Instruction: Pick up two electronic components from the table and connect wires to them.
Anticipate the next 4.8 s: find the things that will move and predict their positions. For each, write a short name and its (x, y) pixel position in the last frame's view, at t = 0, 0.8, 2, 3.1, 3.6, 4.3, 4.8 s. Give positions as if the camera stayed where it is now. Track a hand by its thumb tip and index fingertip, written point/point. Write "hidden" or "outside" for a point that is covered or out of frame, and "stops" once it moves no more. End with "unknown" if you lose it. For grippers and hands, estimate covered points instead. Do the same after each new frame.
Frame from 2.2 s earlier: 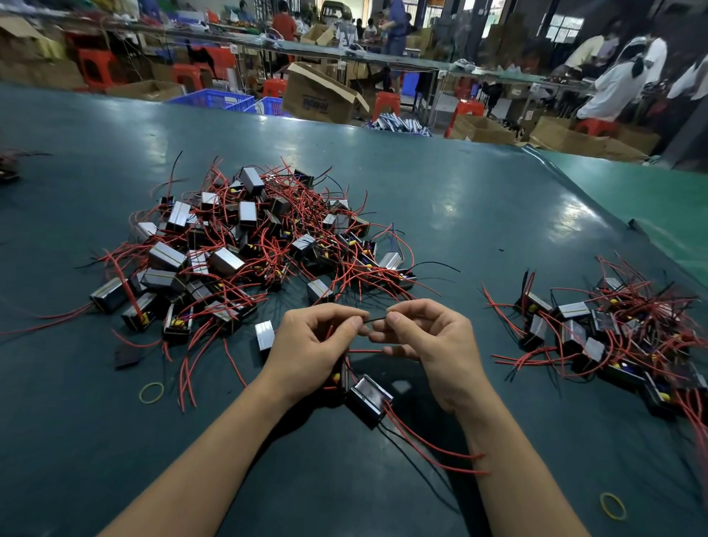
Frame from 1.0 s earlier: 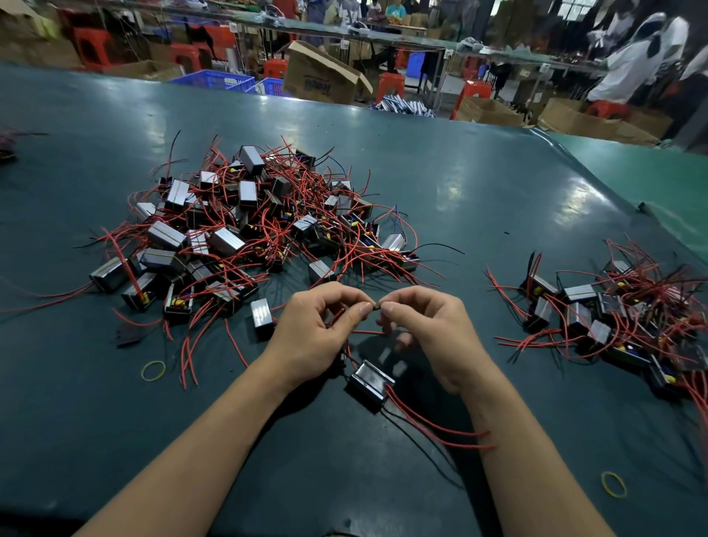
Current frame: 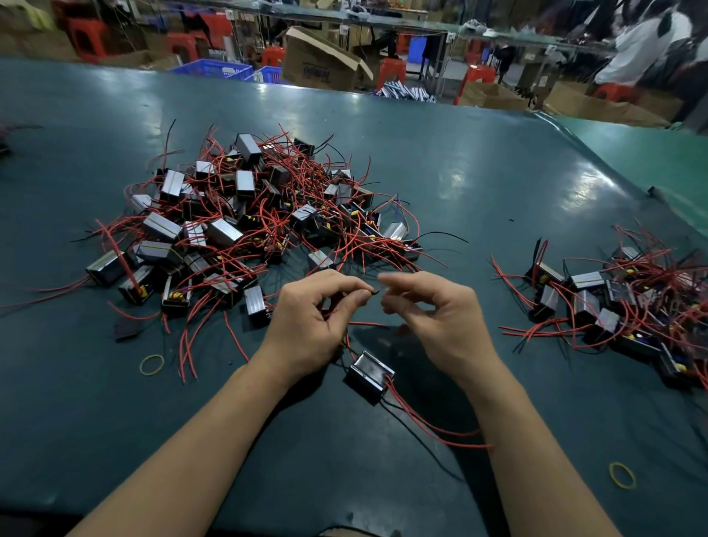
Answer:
black module with yellow part and red wires: hidden hidden (341, 333) (345, 338) (355, 344) (354, 340) (355, 337)
left hand: (362, 292)/(368, 290) (362, 293)/(369, 293) (364, 293)/(360, 270) (352, 292)/(354, 286) (372, 297)/(375, 291) (366, 297)/(371, 288) (375, 307)/(381, 274)
right hand: (384, 303)/(378, 283) (377, 288)/(383, 308) (392, 274)/(398, 299) (366, 309)/(378, 312) (382, 289)/(387, 284) (392, 288)/(395, 298) (398, 286)/(397, 296)

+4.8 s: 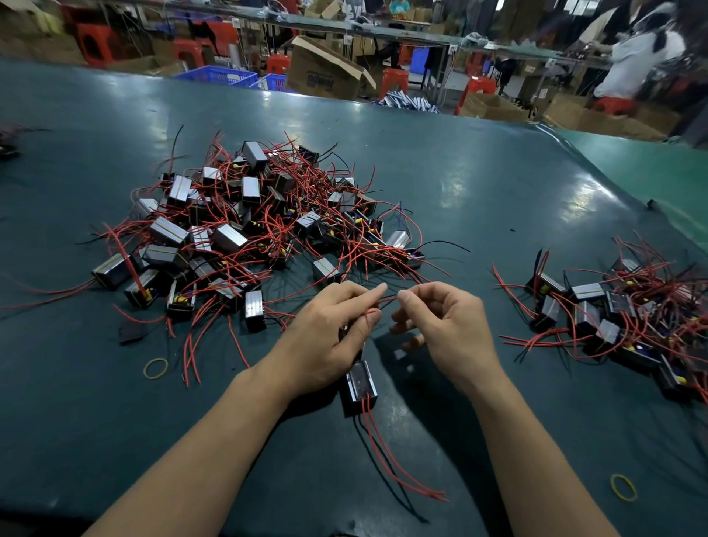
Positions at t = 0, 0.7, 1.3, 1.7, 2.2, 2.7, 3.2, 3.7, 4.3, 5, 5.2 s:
black and silver module with red wires: (360, 384) (360, 385) (361, 389) (363, 395) (361, 397) (362, 396) (361, 397) (360, 394) (362, 393) (550, 334) (550, 334)
black module with yellow part and red wires: (357, 345) (359, 341) (356, 345) (353, 349) (353, 354) (350, 352) (351, 356) (352, 353) (352, 351) (371, 343) (374, 335)
left hand: (377, 315)/(384, 282) (368, 305)/(378, 287) (375, 300)/(385, 289) (369, 303)/(377, 297) (371, 312)/(380, 304) (362, 304)/(370, 299) (371, 311)/(377, 305) (361, 304)/(369, 299) (367, 308)/(376, 302) (318, 264)/(327, 252) (311, 261)/(322, 252)
right hand: (400, 294)/(398, 304) (390, 301)/(385, 299) (395, 297)/(393, 294) (393, 293)/(391, 294) (389, 304)/(390, 320) (391, 310)/(393, 297) (385, 305)/(389, 322) (374, 299)/(381, 315) (383, 309)/(381, 311) (412, 286)/(438, 301) (319, 371)/(317, 366)

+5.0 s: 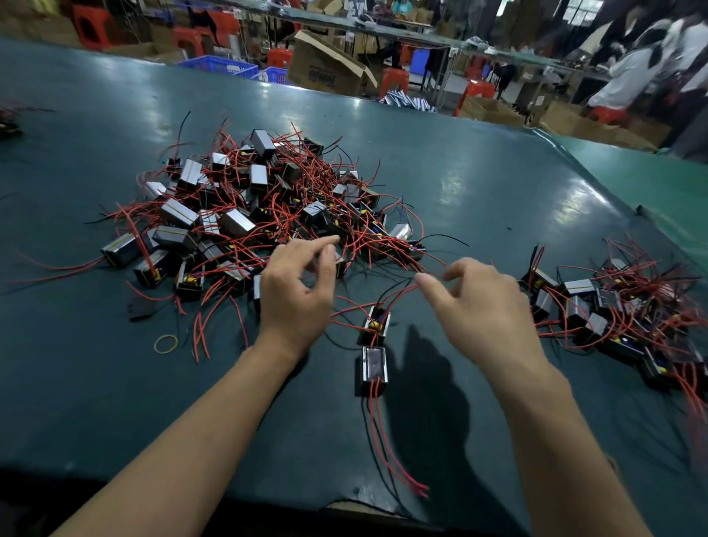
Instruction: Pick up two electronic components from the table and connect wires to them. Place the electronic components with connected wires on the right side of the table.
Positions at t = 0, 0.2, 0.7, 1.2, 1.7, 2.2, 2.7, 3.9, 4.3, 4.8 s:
black module with yellow part and red wires: (375, 326) (379, 318) (539, 277) (528, 296) stops
black and silver module with red wires: (333, 255) (333, 255) (333, 255) (336, 260) (397, 271) (431, 260) (418, 268) (420, 281) (413, 265) (411, 269)
black and silver module with red wires: (258, 289) (258, 289) (258, 289) (293, 291) (335, 292) hidden hidden (371, 314) (360, 304) (349, 322)
black and silver module with red wires: hidden hidden hidden hidden hidden (337, 283) (343, 287) (322, 255) stops
loose red wire: (350, 309) (350, 309) (350, 309) (350, 309) (363, 323) (260, 305) stops
left hand: (328, 248)/(336, 238) (321, 245)/(332, 237) (326, 256)/(335, 246) (337, 270)/(331, 247) (355, 280)/(361, 240) (274, 262)/(260, 234) (308, 272)/(331, 266) (371, 297)/(377, 294) (350, 277)/(354, 277) (368, 288)/(365, 284)
right hand: (417, 272)/(440, 288) (327, 349)/(324, 345) (514, 302)/(523, 302) (365, 290)/(358, 276) (377, 273)/(384, 262) (427, 250)/(434, 245) (406, 262)/(417, 252) (425, 253)/(436, 247) (418, 265)/(423, 246) (407, 274)/(416, 253)

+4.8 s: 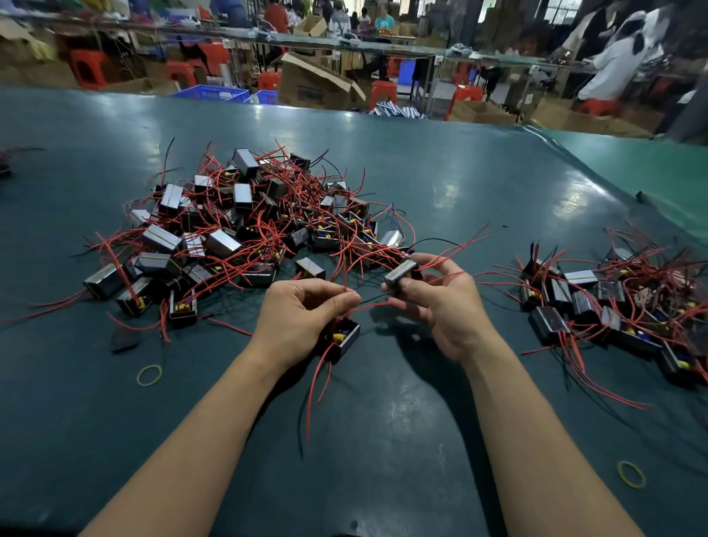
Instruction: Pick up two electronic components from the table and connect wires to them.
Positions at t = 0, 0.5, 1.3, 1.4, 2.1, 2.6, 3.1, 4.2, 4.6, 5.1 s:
black and silver module with red wires: (403, 276) (399, 277) (367, 337) (369, 339) (367, 345) (365, 352) (369, 334) (369, 334) (361, 323) (358, 326)
black and silver module with red wires: (340, 338) (343, 347) (328, 343) (330, 356) (328, 371) (306, 334) (339, 358) (331, 358) (322, 351) (323, 351)
left hand: (359, 299)/(355, 296) (357, 295)/(360, 301) (351, 288)/(356, 285) (357, 297)/(358, 290) (341, 318)/(343, 311) (323, 271)/(324, 268) (355, 288)/(355, 289) (352, 298)/(364, 288) (345, 280)/(347, 277) (358, 289)/(364, 286)
right hand: (400, 282)/(408, 259) (395, 264)/(395, 269) (370, 288)/(356, 274) (362, 289)/(351, 282) (378, 282)/(375, 280) (373, 291)/(372, 285) (370, 276)/(371, 275) (355, 282)/(356, 280) (367, 291)/(369, 276) (365, 278)/(365, 276)

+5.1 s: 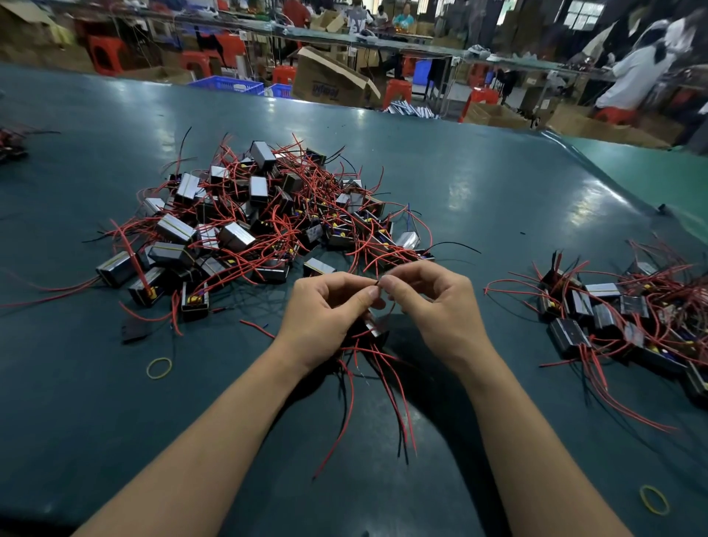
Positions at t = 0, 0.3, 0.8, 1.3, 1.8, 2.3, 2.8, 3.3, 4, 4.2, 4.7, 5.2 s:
black and silver module with red wires: (374, 329) (371, 328) (371, 332) (366, 341) (365, 344) (360, 344) (361, 345) (362, 346) (359, 344) stops
left hand: (375, 291)/(382, 288) (372, 288)/(378, 288) (375, 292)/(379, 291) (373, 298)/(378, 300) (375, 297)/(379, 298) (370, 290)/(374, 293) (372, 295)/(376, 297) (374, 304)/(380, 302) (371, 292)/(375, 291) stops
right hand: (383, 280)/(384, 278) (383, 283)/(385, 285) (387, 285)/(387, 284) (391, 282)/(394, 284) (396, 285)/(389, 276) (381, 296)/(382, 293) (383, 297)/(384, 294) (383, 297)/(384, 295) (376, 278)/(383, 290) (377, 274)/(389, 292) (374, 274)/(392, 297) (388, 294)/(380, 271)

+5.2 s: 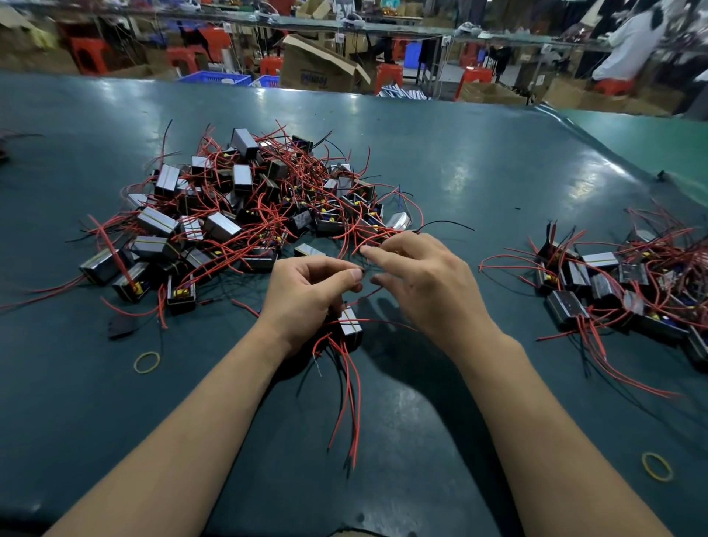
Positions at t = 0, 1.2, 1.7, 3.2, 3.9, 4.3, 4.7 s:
black and silver module with red wires: (348, 326) (351, 324) (351, 323) (365, 318) stops
right hand: (378, 275)/(368, 252) (382, 266)/(374, 243) (368, 256)/(368, 273) (390, 272)/(391, 275) (387, 264)/(382, 269) (384, 259)/(389, 263) (384, 270)/(383, 249)

